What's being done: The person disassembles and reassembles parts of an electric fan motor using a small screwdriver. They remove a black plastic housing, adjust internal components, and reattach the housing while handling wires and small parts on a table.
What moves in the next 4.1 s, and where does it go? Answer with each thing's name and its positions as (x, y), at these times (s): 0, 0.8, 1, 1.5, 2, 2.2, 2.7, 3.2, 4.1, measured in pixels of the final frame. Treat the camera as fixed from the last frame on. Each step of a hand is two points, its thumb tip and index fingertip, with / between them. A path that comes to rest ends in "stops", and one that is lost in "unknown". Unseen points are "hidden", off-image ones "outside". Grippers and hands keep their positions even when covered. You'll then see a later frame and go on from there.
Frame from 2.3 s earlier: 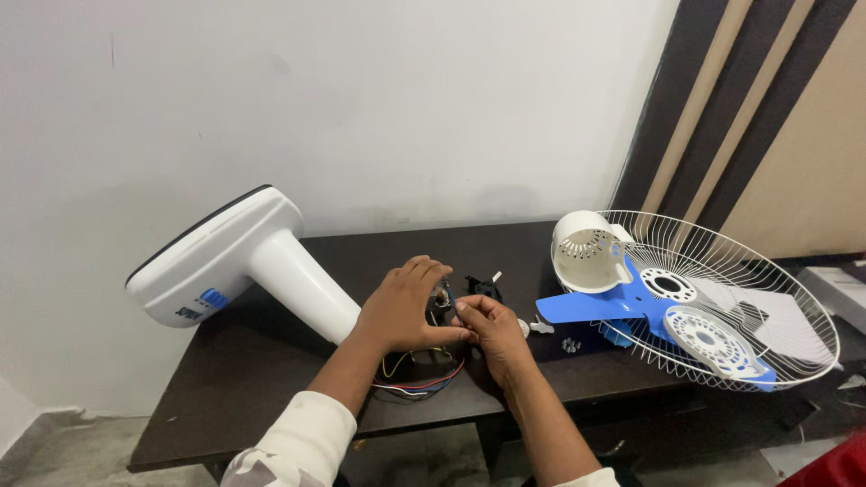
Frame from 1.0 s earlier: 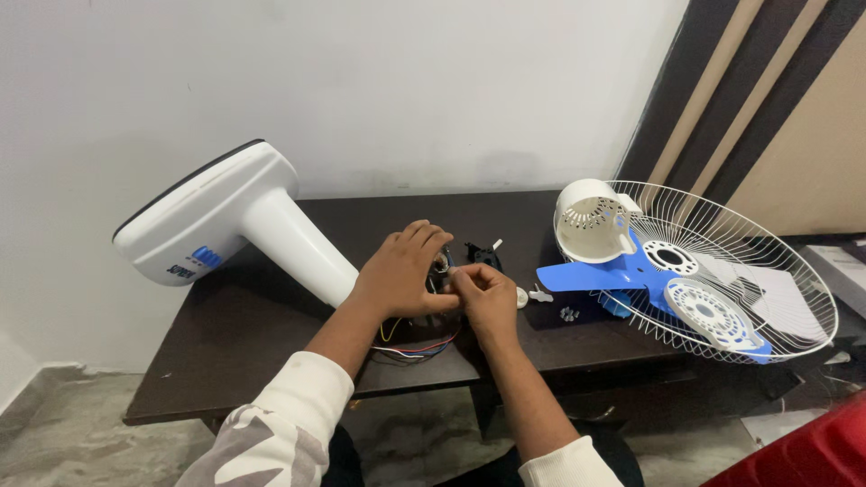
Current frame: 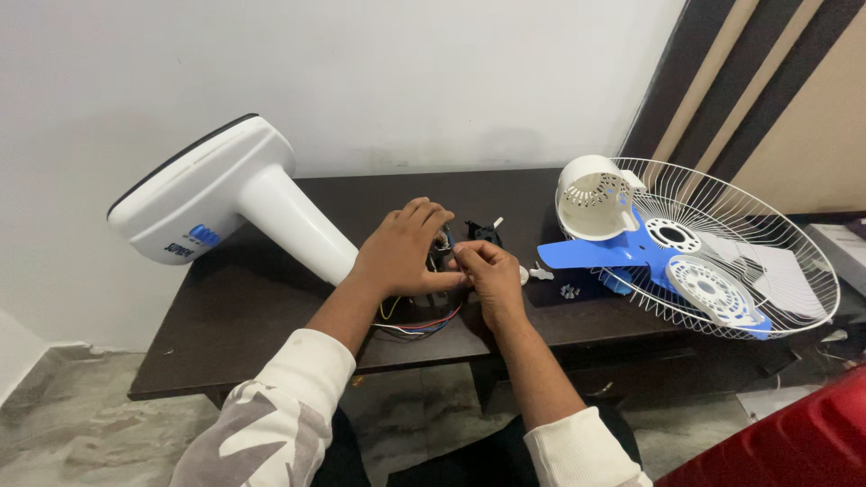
small blue screwdriver: (449, 241) (449, 239) (451, 242) (452, 249) (448, 237) (451, 250) (449, 240) (467, 237) hidden
left hand: (458, 278)/(447, 215) (452, 280)/(448, 214) (452, 279)/(450, 214) (461, 279)/(447, 211) (454, 279)/(448, 212) (455, 280)/(446, 212) (456, 281)/(446, 212) (455, 282)/(445, 211) (422, 255)/(442, 206)

